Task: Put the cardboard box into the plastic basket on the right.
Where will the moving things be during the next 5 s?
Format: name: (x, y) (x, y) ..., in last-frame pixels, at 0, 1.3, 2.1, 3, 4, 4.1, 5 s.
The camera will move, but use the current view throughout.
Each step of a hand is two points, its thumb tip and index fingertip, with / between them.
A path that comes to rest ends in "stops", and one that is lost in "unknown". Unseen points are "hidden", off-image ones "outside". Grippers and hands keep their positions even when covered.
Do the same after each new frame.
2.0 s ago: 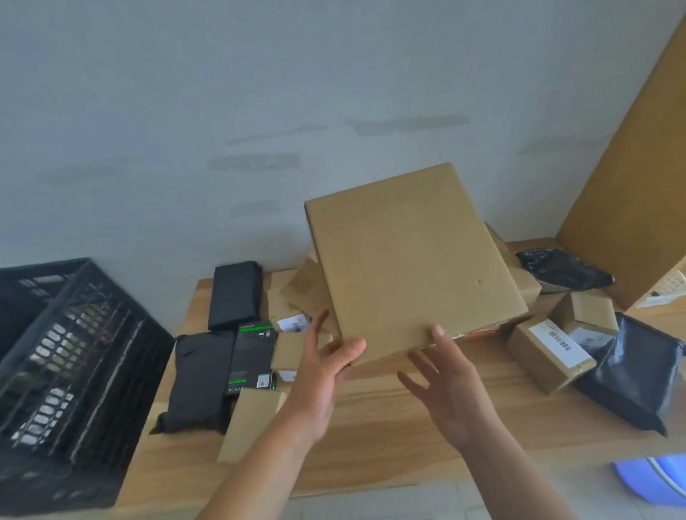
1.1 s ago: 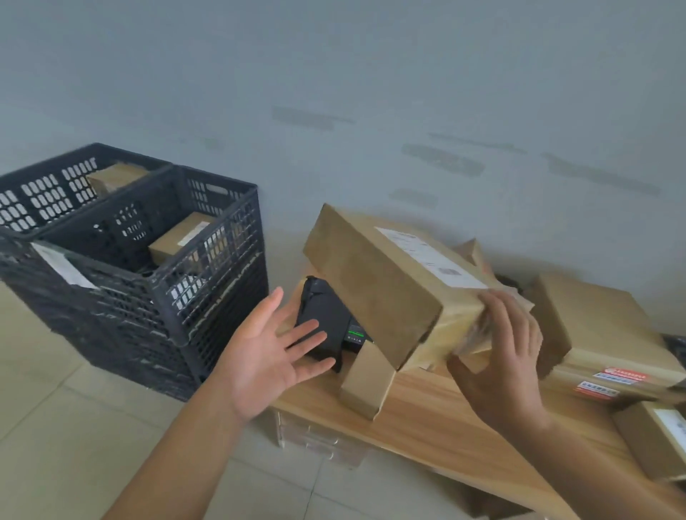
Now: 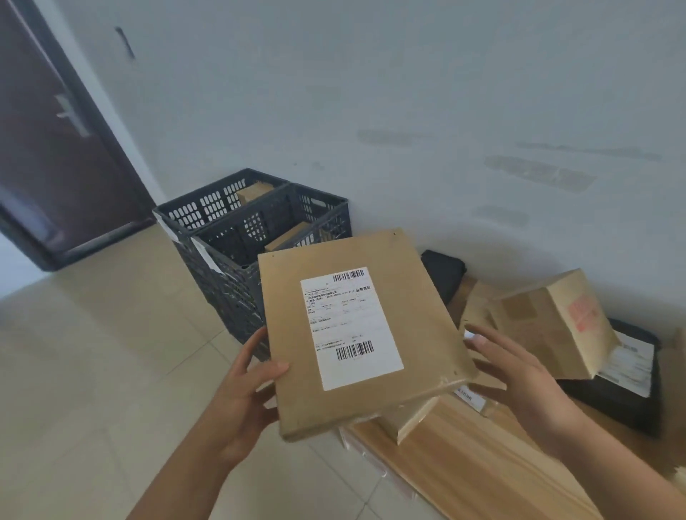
large flat cardboard box with shipping label: (362, 330) (107, 367) (99, 255) (208, 185) (277, 224) (283, 228) (290, 227)
left hand: (293, 371)/(279, 327) (7, 444)/(13, 397) (41, 281)/(39, 267) (167, 186)/(183, 179) (218, 223)/(222, 219) stops
right hand: (472, 336)/(459, 321) (177, 361)/(185, 345) (151, 250)/(156, 250) (192, 203)/(193, 202) (257, 226)/(261, 239) (265, 229)/(269, 240) (269, 233)/(275, 245)

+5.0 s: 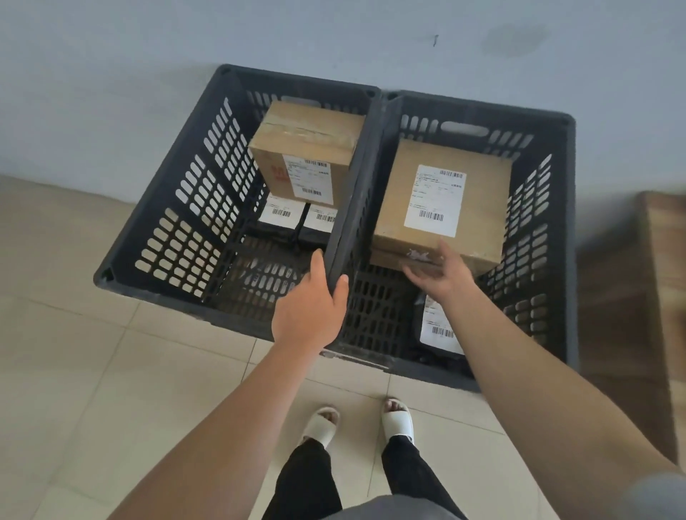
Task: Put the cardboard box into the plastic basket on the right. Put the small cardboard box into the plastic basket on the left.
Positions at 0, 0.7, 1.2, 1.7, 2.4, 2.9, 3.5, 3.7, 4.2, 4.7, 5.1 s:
left hand: (340, 272)/(312, 245) (514, 455)/(530, 374) outside outside outside outside outside outside unknown
right hand: (430, 239)/(429, 252) outside outside outside outside outside outside outside unknown

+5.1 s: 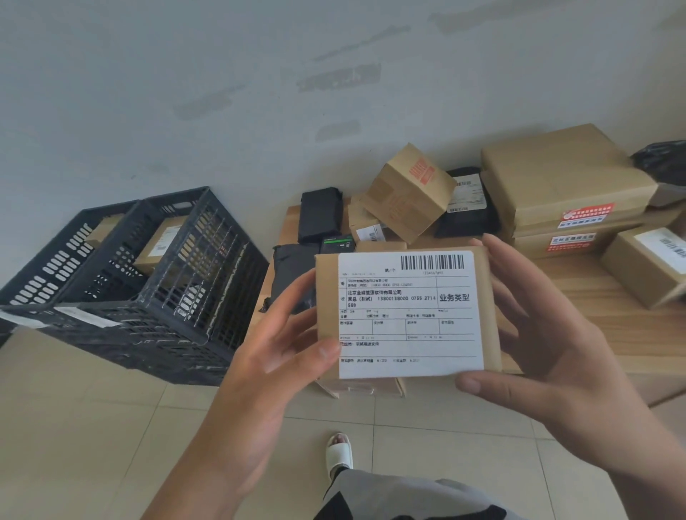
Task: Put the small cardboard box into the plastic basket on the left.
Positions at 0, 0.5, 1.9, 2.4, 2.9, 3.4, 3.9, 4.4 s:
small cardboard box with shipping label: (407, 313) (454, 329) (24, 451) outside outside outside outside outside
left hand: (342, 353)/(330, 277) (389, 362)/(375, 287) outside outside outside outside outside outside
right hand: (463, 379)/(479, 237) (519, 408)/(541, 262) (102, 465)/(52, 372) outside outside outside outside outside

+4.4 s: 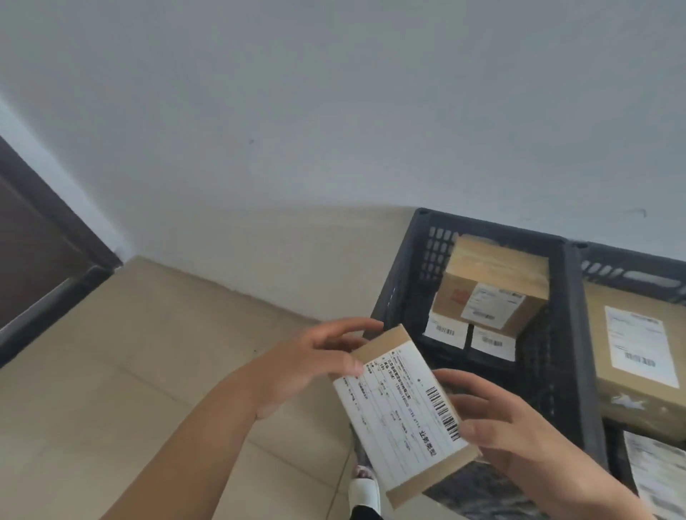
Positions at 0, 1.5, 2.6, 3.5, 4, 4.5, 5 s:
small cardboard box with shipping label: (405, 414) (417, 320) (417, 288) (416, 290) (416, 290) (416, 290) hidden
left hand: (365, 368)/(383, 329) (405, 255)/(403, 270) (405, 253)/(404, 268) (414, 263)/(392, 248) (507, 364)/(519, 361) outside outside
right hand: (448, 437)/(426, 381) (398, 327)/(434, 331) (410, 289)/(406, 310) (442, 348)/(438, 342) (536, 420)/(530, 408) outside outside

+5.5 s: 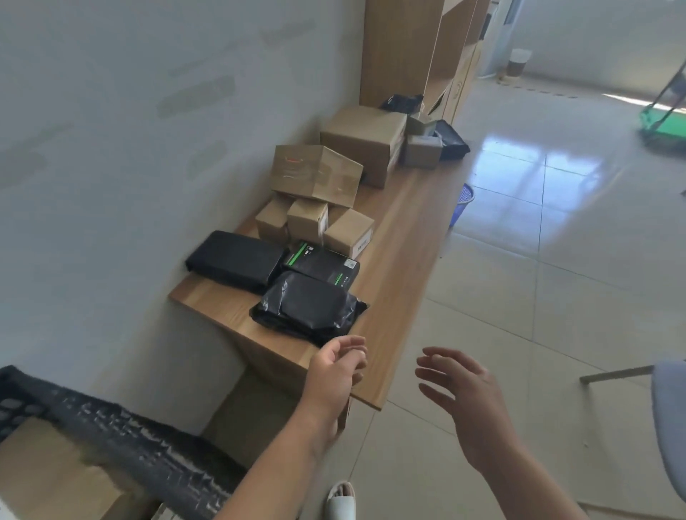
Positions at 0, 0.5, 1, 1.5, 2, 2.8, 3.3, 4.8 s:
small cardboard box with shipping label: (348, 233) (348, 233) (351, 231) (375, 231) (418, 307) (398, 310) (392, 287) (435, 173)
left hand: (359, 354)/(366, 344) (349, 259)/(346, 251) (359, 228)/(337, 243) (377, 242)/(356, 242) (418, 321)/(395, 311) (419, 320)/(373, 289) (406, 271)/(357, 258) (478, 173)/(426, 171)
right hand: (434, 361)/(423, 357) (402, 246)/(396, 244) (372, 223)/(367, 223) (394, 210)/(385, 208) (437, 280)/(423, 274) (417, 272)/(406, 272) (419, 235)/(411, 234) (478, 154)/(442, 144)

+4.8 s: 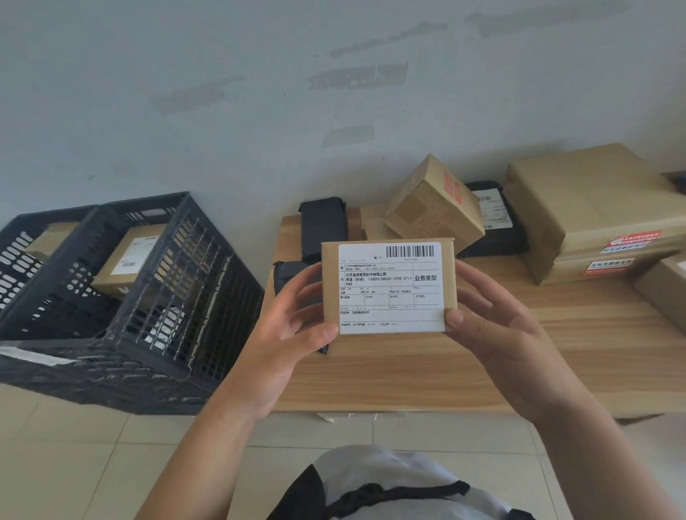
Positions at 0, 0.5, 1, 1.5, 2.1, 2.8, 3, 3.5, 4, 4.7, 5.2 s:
small cardboard box with shipping label: (389, 287) (366, 307) (249, 359) outside outside outside outside outside outside outside (20, 302)
left hand: (347, 326)/(333, 267) (323, 359)/(308, 290) (201, 423)/(196, 346) outside outside outside outside outside outside outside outside
right hand: (448, 321)/(440, 264) (429, 342)/(414, 279) (308, 387)/(291, 321) outside outside outside outside outside outside outside outside/(37, 305)

